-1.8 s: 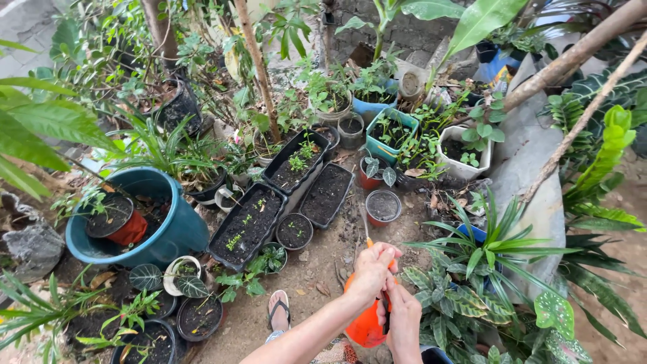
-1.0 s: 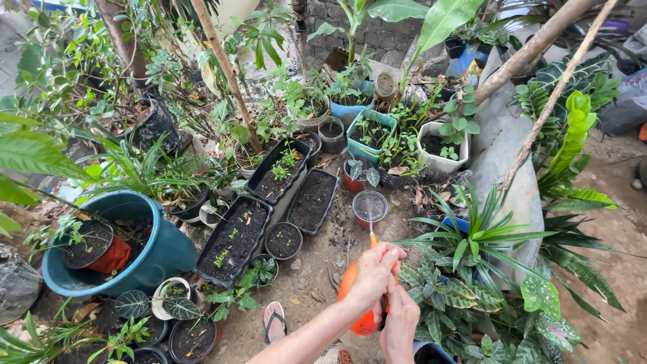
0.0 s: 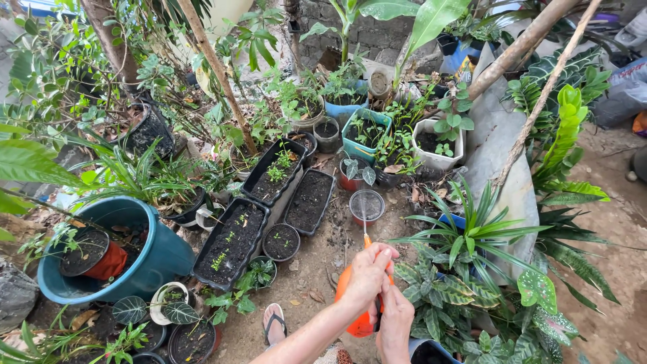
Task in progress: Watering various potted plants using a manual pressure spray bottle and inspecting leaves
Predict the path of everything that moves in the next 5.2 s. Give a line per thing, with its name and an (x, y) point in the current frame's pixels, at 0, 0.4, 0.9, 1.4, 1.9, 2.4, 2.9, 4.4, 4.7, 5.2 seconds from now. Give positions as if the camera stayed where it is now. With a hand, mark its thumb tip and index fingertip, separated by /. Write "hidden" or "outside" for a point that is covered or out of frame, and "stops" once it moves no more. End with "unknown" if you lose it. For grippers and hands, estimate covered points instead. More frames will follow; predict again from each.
orange pressure spray bottle: (360, 306) (362, 307) (369, 312) (348, 298) (321, 293) (306, 291) (321, 297) (305, 291) (305, 292) (325, 286)
left hand: (387, 251)/(395, 256) (392, 250)/(399, 255) (394, 247)/(402, 253) (384, 242)/(391, 248) (341, 230)/(349, 234) (328, 225)/(336, 229) (337, 228)/(345, 232) (317, 227)/(327, 228) (306, 229)/(315, 231) (345, 227)/(353, 230)
right hand: (388, 282)/(374, 291) (393, 280)/(376, 291) (395, 280)/(380, 291) (384, 272)/(371, 285) (347, 259)/(338, 275) (334, 253)/(323, 267) (345, 255)/(335, 267) (341, 255)/(330, 263) (334, 257)/(325, 260) (359, 257)/(347, 261)

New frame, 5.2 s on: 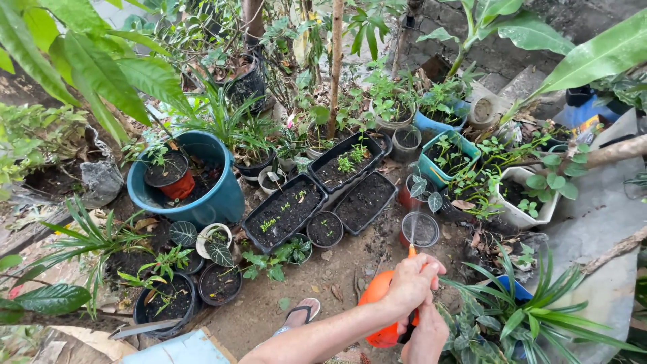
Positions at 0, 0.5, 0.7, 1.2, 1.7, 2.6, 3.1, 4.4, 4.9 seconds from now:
orange pressure spray bottle: (386, 310) (373, 317) (368, 314) (335, 271) (322, 273) (349, 295) (343, 293) (330, 294) (281, 264)
left hand: (436, 266)/(442, 272) (398, 252)/(405, 257) (382, 248)/(391, 251) (357, 237)/(367, 237) (340, 235)/(349, 236) (370, 242)/(378, 247) (346, 243)/(356, 244) (332, 243)/(342, 243) (331, 245)/(340, 240)
right hand: (428, 296)/(411, 293) (402, 283)/(387, 288) (392, 278)/(383, 293) (372, 265)/(360, 272) (354, 267)/(347, 275) (381, 275)/(372, 273) (365, 272)/(356, 279) (358, 265)/(347, 271) unknown

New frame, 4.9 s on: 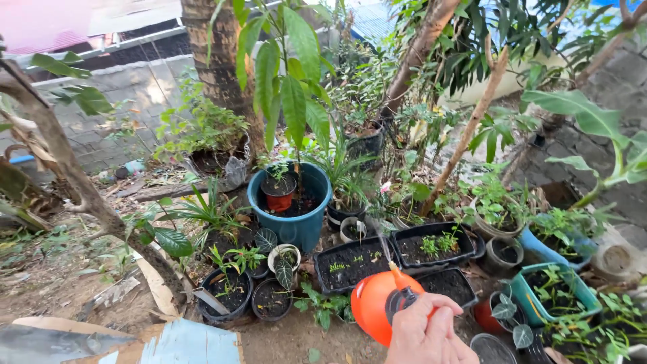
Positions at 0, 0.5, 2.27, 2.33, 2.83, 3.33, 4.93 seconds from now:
orange pressure spray bottle: (387, 307) (362, 284) (353, 289) (354, 292) (357, 312) (365, 324) (282, 229)
left hand: (444, 313)/(454, 314) (426, 290)/(438, 287) (409, 300)/(424, 295) (407, 297)/(420, 293) (398, 287)/(408, 284) (398, 295)/(407, 292) (292, 176)/(302, 177)

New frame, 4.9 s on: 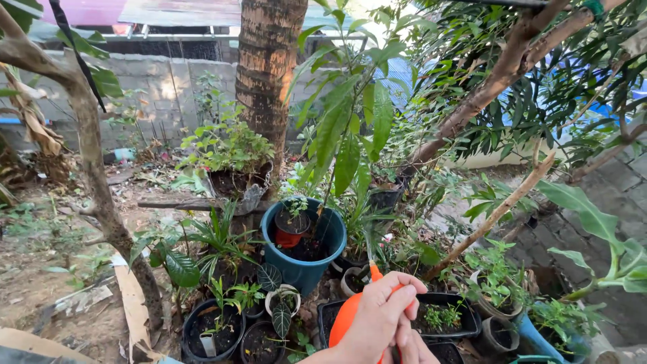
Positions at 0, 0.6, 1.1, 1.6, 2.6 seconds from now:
orange pressure spray bottle: (359, 326) (321, 343) (309, 325) (340, 306) (374, 275)
left hand: (410, 289)/(420, 291) (345, 285)/(354, 289) (340, 277)/(350, 279) (384, 270)/(393, 272) (430, 257)/(439, 255)
right hand: (402, 337)/(394, 342) (341, 353)/(344, 347) (337, 341)/(343, 326) (367, 339)/(384, 312) (394, 317)/(394, 321)

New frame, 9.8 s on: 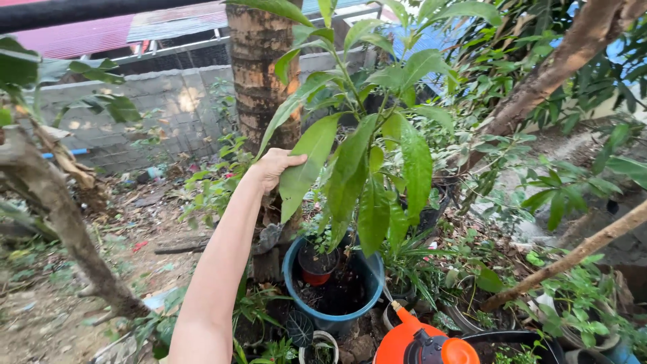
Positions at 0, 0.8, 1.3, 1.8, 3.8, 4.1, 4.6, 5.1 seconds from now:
left hand: (305, 157)/(310, 158) (302, 169)/(298, 159) (379, 243)/(357, 219) (346, 231)/(336, 210) (328, 229)/(326, 215) (319, 226)/(315, 204) (312, 210)/(316, 211) (313, 209)/(318, 208)

